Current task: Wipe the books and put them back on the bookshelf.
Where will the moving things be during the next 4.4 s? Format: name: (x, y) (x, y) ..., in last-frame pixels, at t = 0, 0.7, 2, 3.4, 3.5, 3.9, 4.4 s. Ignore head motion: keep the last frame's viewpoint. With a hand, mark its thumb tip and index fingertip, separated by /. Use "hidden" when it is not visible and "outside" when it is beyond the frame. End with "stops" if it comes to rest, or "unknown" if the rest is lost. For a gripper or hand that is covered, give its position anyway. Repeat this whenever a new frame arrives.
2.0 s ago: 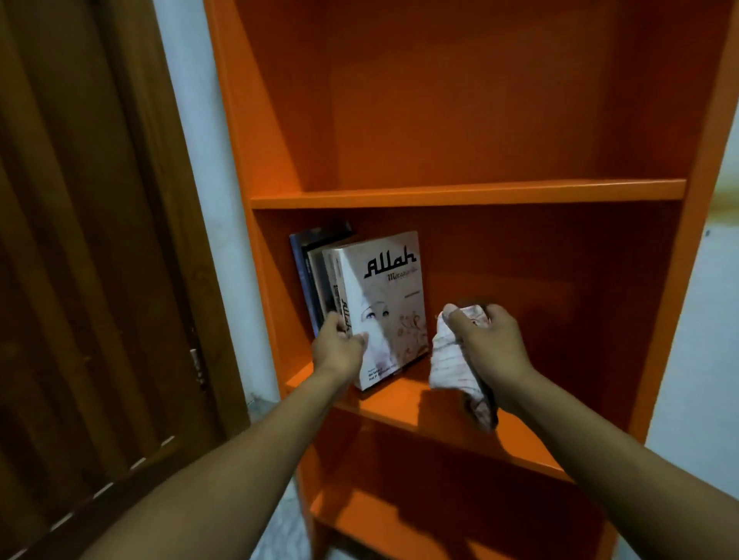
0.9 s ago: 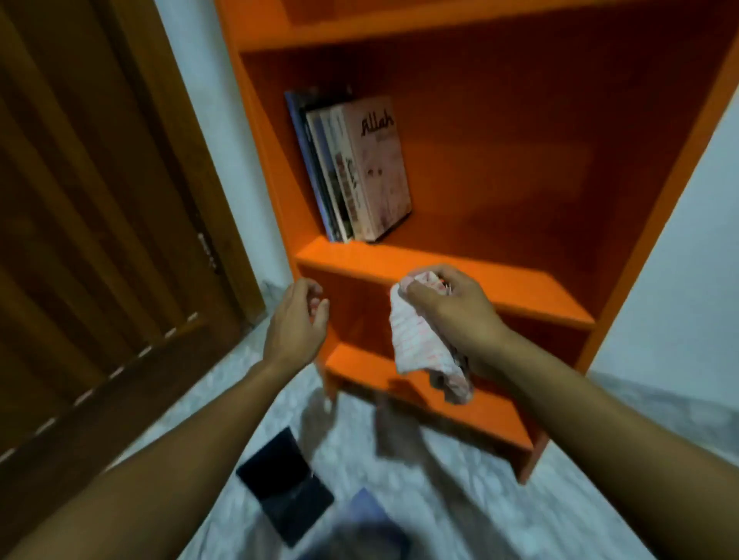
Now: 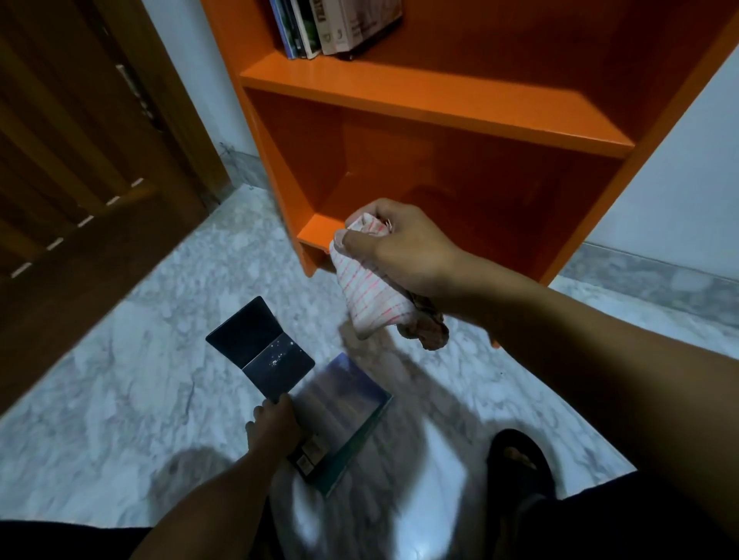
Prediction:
white cloth with red stripes: (374, 286) (394, 305) (424, 54) (357, 111) (338, 143) (264, 239) (342, 302)
blue paperback Sang Pemimpi: (337, 411) (267, 225) (248, 212) (302, 261) (276, 226) (149, 126) (189, 176)
left hand: (299, 424)/(289, 404) (232, 244)/(235, 250) (239, 181)/(269, 199) (304, 181)/(320, 192) (289, 185)/(309, 176) (175, 155)/(203, 150) (189, 170)/(213, 173)
right hand: (336, 234)/(347, 230) (412, 264)/(383, 253) (431, 39)/(418, 20) (304, 130)/(276, 94) (279, 171)/(261, 126) (241, 259)/(227, 272) (344, 210)/(333, 231)

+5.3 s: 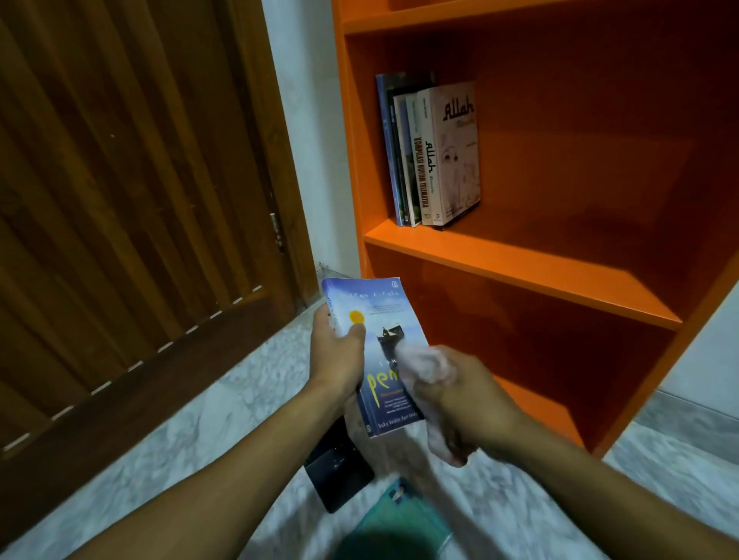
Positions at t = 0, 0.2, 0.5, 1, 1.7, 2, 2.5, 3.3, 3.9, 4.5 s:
white cloth with red stripes: (430, 381) (480, 356) (521, 289) (410, 357) (476, 268) (420, 313) (369, 397) (462, 389) (542, 221) (561, 227)
blue paperback Sang Pemimpi: (379, 352) (385, 350) (415, 373) (377, 340) (413, 377) (414, 381) (356, 320) (401, 313) (488, 147) (479, 150)
left hand: (361, 324)/(353, 302) (354, 311)/(339, 290) (387, 318)/(385, 293) (341, 302)/(348, 284) (381, 316)/(392, 296) (397, 315)/(403, 297) (311, 293)/(314, 277) (360, 289)/(363, 260) (444, 203)/(444, 194) (451, 205)/(444, 194)
right hand: (415, 381)/(408, 365) (491, 317)/(472, 332) (565, 249)/(539, 247) (411, 376)/(390, 349) (490, 262)/(477, 254) (415, 319)/(406, 316) (380, 392)/(363, 395) (436, 331)/(431, 327) (542, 157)/(553, 151) (563, 166)/(567, 172)

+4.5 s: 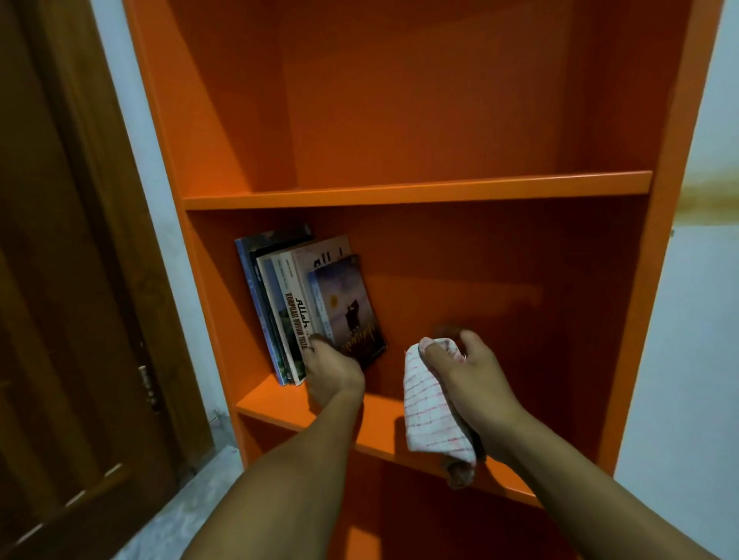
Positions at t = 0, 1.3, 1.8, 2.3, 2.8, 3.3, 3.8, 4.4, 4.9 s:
white cloth with red stripes: (434, 406) outside outside outside outside outside (411, 487) outside (360, 550)
blue paperback Sang Pemimpi: (346, 312) hidden (338, 325) stops
left hand: (333, 361)/(325, 348) outside outside outside outside outside outside outside/(178, 558) outside
right hand: (422, 339)/(430, 340) outside outside outside outside outside (421, 478)/(413, 458) outside (410, 480)/(361, 497)

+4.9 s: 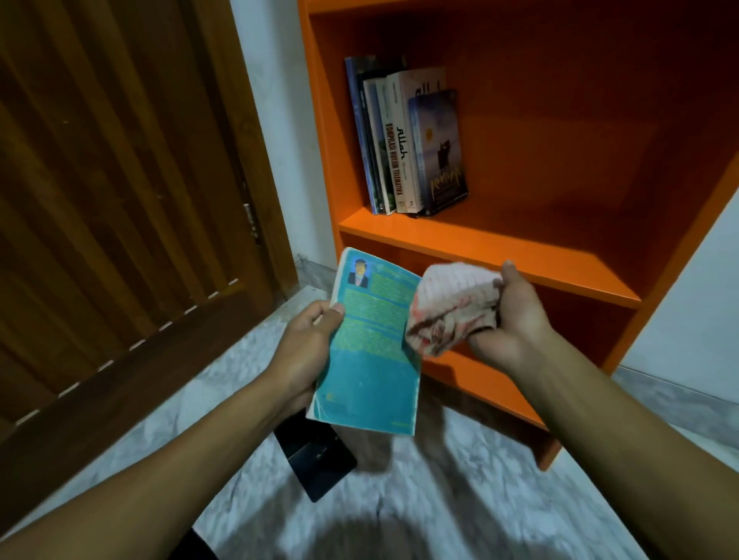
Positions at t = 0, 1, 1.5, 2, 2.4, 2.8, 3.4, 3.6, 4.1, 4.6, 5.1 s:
white cloth with red stripes: (453, 305) (376, 410) (407, 419) (385, 378) (407, 369) (470, 305) (394, 344) (375, 393) (453, 284) (380, 329) (373, 431)
teal book Arbitrase Online: (372, 343) (328, 304) (358, 332) (346, 335) (359, 347) (375, 353) (364, 341) (339, 324) (367, 367) (369, 352) (339, 316)
left hand: (341, 306)/(350, 322) (283, 291)/(298, 289) (317, 309)/(332, 316) (372, 329)/(329, 294) (334, 325)/(328, 302) (338, 306)/(344, 293) (331, 300)/(346, 289) (298, 292)/(311, 282) (340, 308)/(354, 302) (346, 305)/(356, 300) (287, 285)/(298, 277)
right hand: (501, 259)/(454, 276) (382, 380)/(374, 395) (391, 361)/(380, 350) (378, 385)/(375, 355) (409, 348)/(395, 344) (483, 280)/(471, 278) (420, 383)/(377, 358) (388, 404)/(366, 399) (469, 267)/(452, 276) (371, 352)/(363, 313) (362, 395)/(356, 393)

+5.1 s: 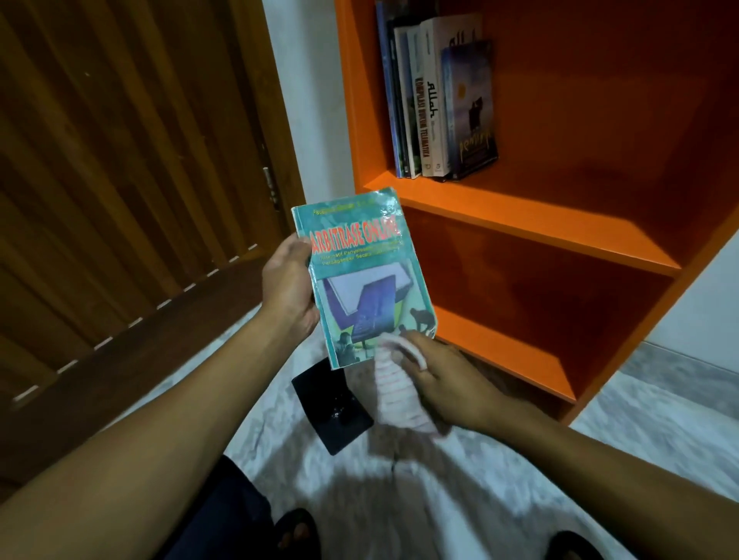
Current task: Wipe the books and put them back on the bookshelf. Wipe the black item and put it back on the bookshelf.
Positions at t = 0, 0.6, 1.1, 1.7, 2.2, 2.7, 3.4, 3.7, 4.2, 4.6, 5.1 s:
white cloth with red stripes: (400, 387) (475, 310) (545, 154) (559, 169) (491, 235) (395, 333) (435, 308) (457, 251) (415, 253) (355, 342) (457, 238)
teal book Arbitrase Online: (365, 277) (404, 250) (471, 114) (482, 109) stops
black L-shaped bookend: (331, 406) (331, 406) (331, 406) (331, 406) (331, 406) (331, 395) (354, 334) (394, 321) (414, 345) (413, 274) (396, 292)
left hand: (315, 244)/(325, 237) (356, 220)/(358, 196) (439, 143)/(435, 139) (458, 149)/(453, 133) (407, 214)/(398, 212) (304, 387)/(289, 371) (312, 303)/(316, 314) (338, 264)/(347, 271) (375, 262)/(392, 268) (333, 231)/(348, 232) (334, 245)/(344, 251)
right hand: (389, 352)/(382, 351) (459, 264)/(456, 265) (554, 95)/(561, 96) (567, 113)/(570, 129) (486, 197)/(491, 195) (389, 315)/(384, 312) (434, 296)/(427, 297) (460, 243)/(447, 243) (414, 297)/(396, 236) (359, 348)/(334, 319) (449, 241)/(451, 215)

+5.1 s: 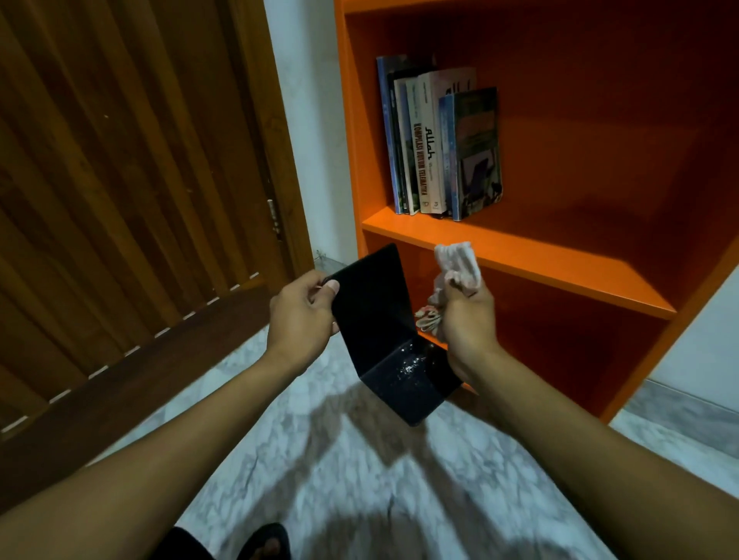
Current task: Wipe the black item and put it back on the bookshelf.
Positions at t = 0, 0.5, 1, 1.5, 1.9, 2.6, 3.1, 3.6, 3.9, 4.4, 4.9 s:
white cloth with red stripes: (453, 277) (374, 346) (425, 331) (429, 362) (385, 401) (441, 340) (388, 445) (445, 417) (418, 426) (421, 408) (462, 287)
black L-shaped bookend: (390, 335) (413, 325) (367, 346) (397, 342) (406, 347) (386, 338) (381, 332) (387, 345) (383, 349) (374, 321) (411, 367)
left hand: (331, 282)/(341, 288) (353, 273)/(368, 280) (338, 287)/(347, 290) (371, 282)/(382, 284) (371, 285)/(381, 289) (351, 273)/(362, 271) (338, 270)/(348, 266) (330, 283)/(344, 277) (363, 267)/(291, 266) (331, 293)/(330, 274) (375, 298)/(399, 302)
right hand: (445, 279)/(447, 254) (375, 371)/(373, 330) (429, 327)/(417, 332) (417, 384)/(423, 336) (362, 433)/(339, 401) (456, 354)/(433, 327) (402, 434)/(375, 432) (433, 372)/(427, 381) (410, 381)/(404, 382) (442, 383)/(428, 388) (447, 296)/(437, 281)

